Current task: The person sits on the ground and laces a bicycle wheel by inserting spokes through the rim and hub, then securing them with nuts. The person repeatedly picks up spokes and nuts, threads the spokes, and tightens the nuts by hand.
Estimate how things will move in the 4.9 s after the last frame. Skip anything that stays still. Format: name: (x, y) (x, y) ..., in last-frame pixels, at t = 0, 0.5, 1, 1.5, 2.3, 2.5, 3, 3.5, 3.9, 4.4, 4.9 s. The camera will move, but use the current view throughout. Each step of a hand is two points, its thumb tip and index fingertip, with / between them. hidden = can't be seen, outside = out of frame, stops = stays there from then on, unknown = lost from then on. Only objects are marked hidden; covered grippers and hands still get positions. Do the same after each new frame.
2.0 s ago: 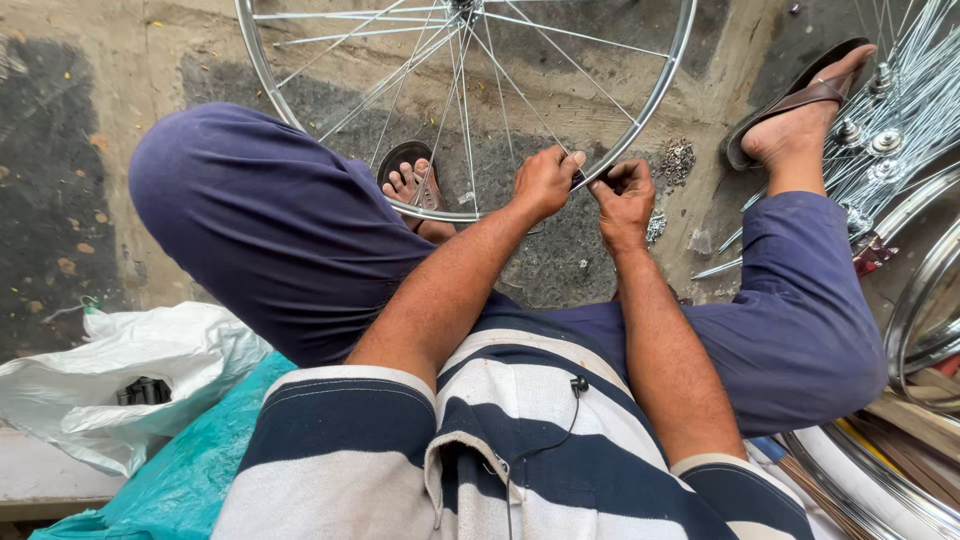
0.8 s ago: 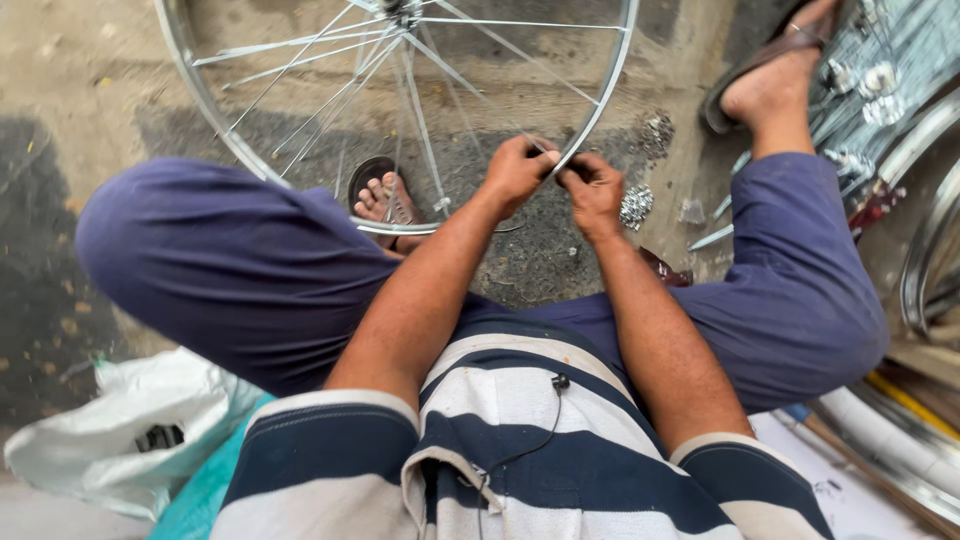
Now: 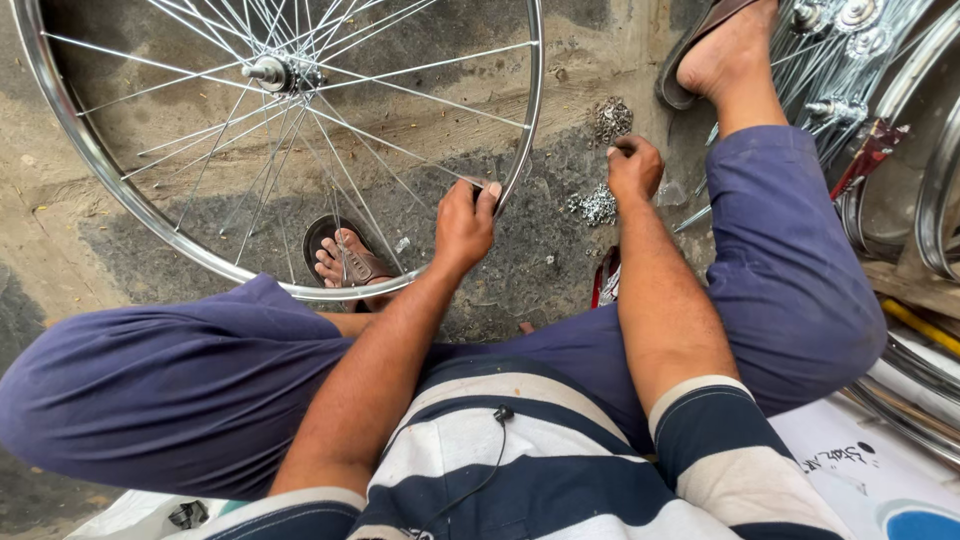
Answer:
spoked bicycle wheel: (285, 75) (288, 78) (287, 83) (284, 90) (285, 88) (281, 81) (289, 80) (305, 77) (297, 76) (286, 94) (286, 96)
left hand: (495, 188)/(486, 187) (499, 191)/(493, 192) (499, 189)/(490, 192) (497, 186)/(487, 190) (501, 186)/(492, 185) (501, 185)/(494, 180) (506, 186)/(493, 197) (469, 191)/(421, 174) (481, 199)/(469, 193) (479, 185)/(463, 182) (479, 186)/(464, 185)
right hand: (611, 149)/(617, 140) (603, 122)/(604, 113) (600, 113)/(601, 112) (579, 184)/(579, 176) (579, 204)/(586, 199) (579, 191)/(585, 195) (569, 151)/(568, 150) (591, 180)/(587, 170) (531, 217)/(527, 207) (493, 212)/(509, 203) (500, 209)/(511, 201)

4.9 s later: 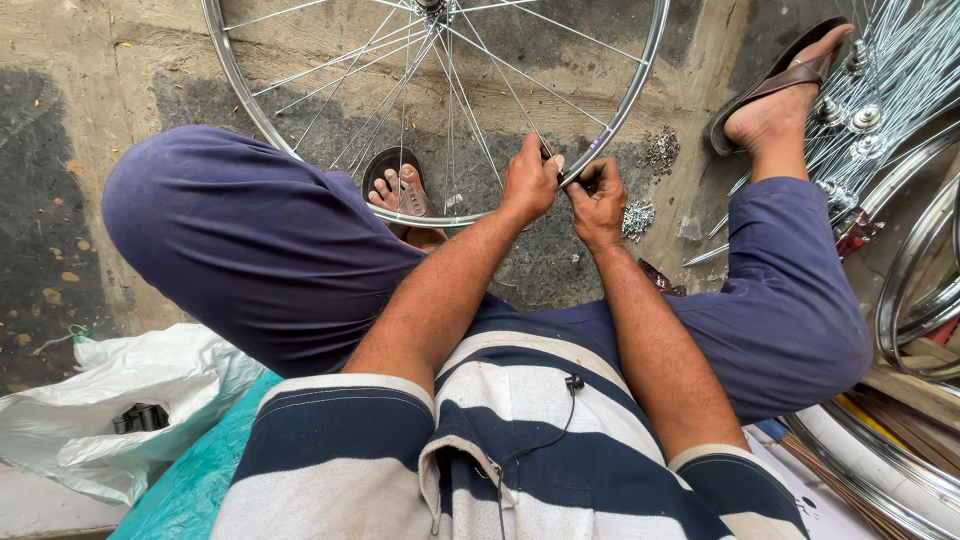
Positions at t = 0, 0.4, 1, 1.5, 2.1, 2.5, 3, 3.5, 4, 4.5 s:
spoked bicycle wheel: (432, 9) outside outside outside outside outside outside outside outside outside
left hand: (559, 156)/(544, 152) (574, 163)/(583, 142) (572, 180)/(581, 155) (573, 175)/(582, 149) (576, 174)/(585, 145) (576, 172)/(582, 154) (577, 176)/(583, 153) (580, 171)/(583, 152) (592, 170)/(585, 157) (660, 104)/(690, 16)
right hand: (570, 182)/(585, 176) (575, 184)/(582, 174) (573, 189)/(581, 177) (578, 186)/(588, 172) (576, 181)/(587, 163) (574, 181)/(586, 167) (577, 179)/(590, 165) (576, 177)/(590, 165) (586, 190)/(592, 168) (665, 129)/(684, 115)

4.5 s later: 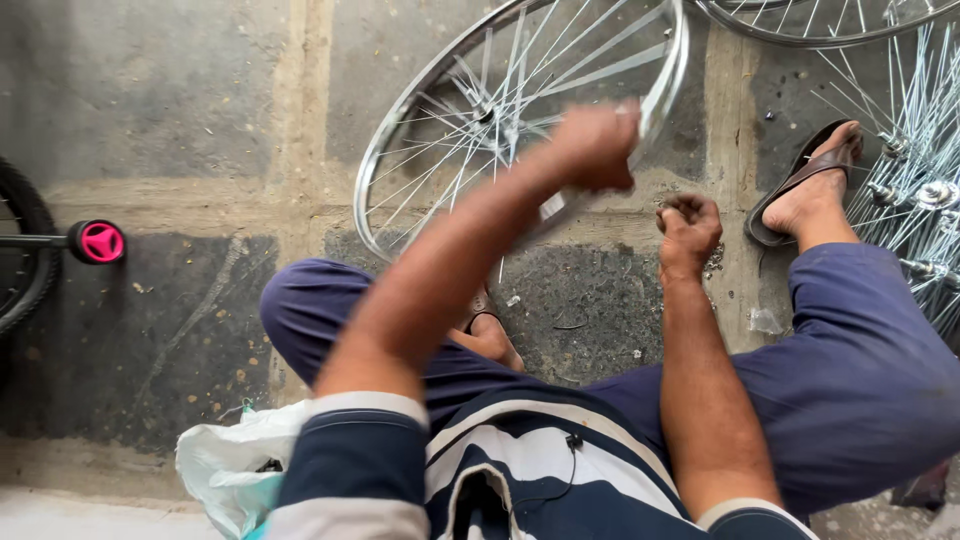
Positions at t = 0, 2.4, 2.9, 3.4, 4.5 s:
spoked bicycle wheel: (498, 125) (589, 148) (601, 150) (611, 152) (587, 129)
right hand: (668, 212)/(679, 198) (566, 178)/(564, 173) (543, 191)/(530, 171) (580, 202)/(574, 191) (577, 199)/(573, 183)

